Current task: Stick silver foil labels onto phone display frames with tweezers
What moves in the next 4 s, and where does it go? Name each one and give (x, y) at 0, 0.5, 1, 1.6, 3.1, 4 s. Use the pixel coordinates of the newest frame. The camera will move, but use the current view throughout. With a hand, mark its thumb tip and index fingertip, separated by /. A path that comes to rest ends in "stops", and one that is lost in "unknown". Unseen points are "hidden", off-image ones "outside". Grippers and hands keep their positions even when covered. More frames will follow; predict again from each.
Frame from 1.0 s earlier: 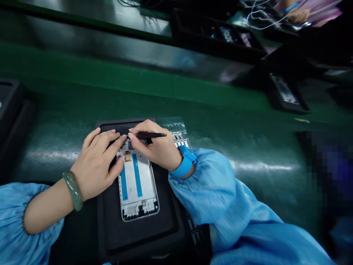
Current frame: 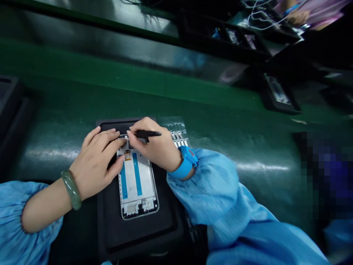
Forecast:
black tweezers: (145, 134) (150, 130) (151, 132) (151, 130) (151, 128) (152, 126)

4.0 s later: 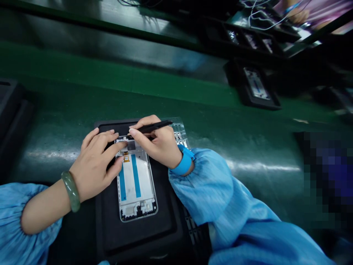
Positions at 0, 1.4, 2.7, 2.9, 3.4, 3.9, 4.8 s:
left hand: (120, 157)/(127, 144) (119, 159)/(127, 145) (120, 157)/(126, 145) (120, 157)/(126, 145) (120, 157)/(127, 145) (121, 157)/(124, 140) (121, 141)/(123, 137)

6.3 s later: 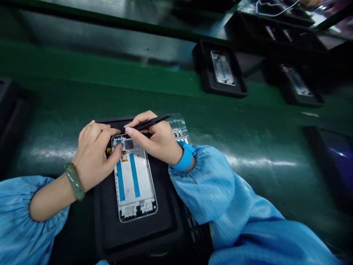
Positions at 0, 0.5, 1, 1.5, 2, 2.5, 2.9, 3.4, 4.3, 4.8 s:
black tweezers: (147, 124) (149, 125) (146, 129) (145, 127) (145, 128) (145, 129) (144, 126) (142, 127) (160, 120) (149, 116)
right hand: (127, 130)/(130, 128) (129, 129)/(130, 128) (127, 133)/(129, 130) (126, 132)/(128, 128) (126, 133)/(129, 129) (127, 133)/(129, 128) (124, 132)/(126, 127) (124, 133)/(125, 129) (139, 122)/(141, 119) (141, 117)/(143, 115)

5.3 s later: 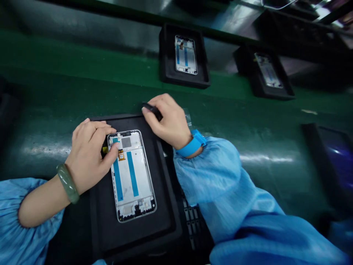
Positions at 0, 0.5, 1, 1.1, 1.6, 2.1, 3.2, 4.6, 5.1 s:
black tweezers: (153, 110) (151, 124) (147, 131) (146, 132) (146, 131) (141, 122) (146, 135) (145, 132) (144, 136)
right hand: (146, 108)/(146, 109) (127, 132)/(132, 123) (123, 138)/(127, 133) (123, 138)/(126, 133) (124, 137)/(126, 132) (119, 127)/(124, 125) (124, 137)/(124, 135) (123, 134)/(123, 135) (122, 138)/(119, 138)

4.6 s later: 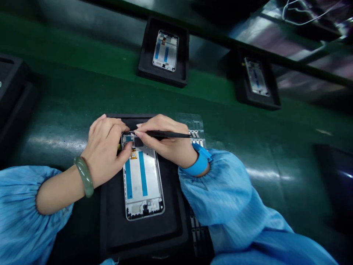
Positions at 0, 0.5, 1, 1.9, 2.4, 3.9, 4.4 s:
black tweezers: (162, 134) (160, 138) (160, 138) (160, 136) (157, 144) (166, 123) (171, 120)
left hand: (128, 142)/(128, 131) (128, 141)/(128, 131) (127, 141)/(129, 132) (128, 141)/(127, 131) (128, 140)/(128, 131) (127, 141)/(128, 131) (124, 133)/(125, 135)
right hand: (139, 134)/(139, 134) (137, 137)/(135, 137) (136, 137)/(135, 137) (137, 136)/(137, 135) (137, 141)/(133, 138) (142, 124)/(144, 125) (144, 123)/(145, 120)

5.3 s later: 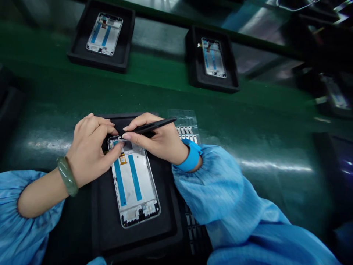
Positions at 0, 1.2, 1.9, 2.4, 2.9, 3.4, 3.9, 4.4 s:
black tweezers: (149, 128) (147, 136) (146, 136) (148, 132) (151, 130) (153, 128) (147, 135) (147, 140)
right hand: (125, 137)/(127, 131) (124, 142)/(126, 139) (122, 146)/(125, 140) (124, 141)/(126, 136) (126, 141)/(130, 135) (126, 139)/(131, 133) (124, 145)/(126, 139) (124, 147)/(124, 143)

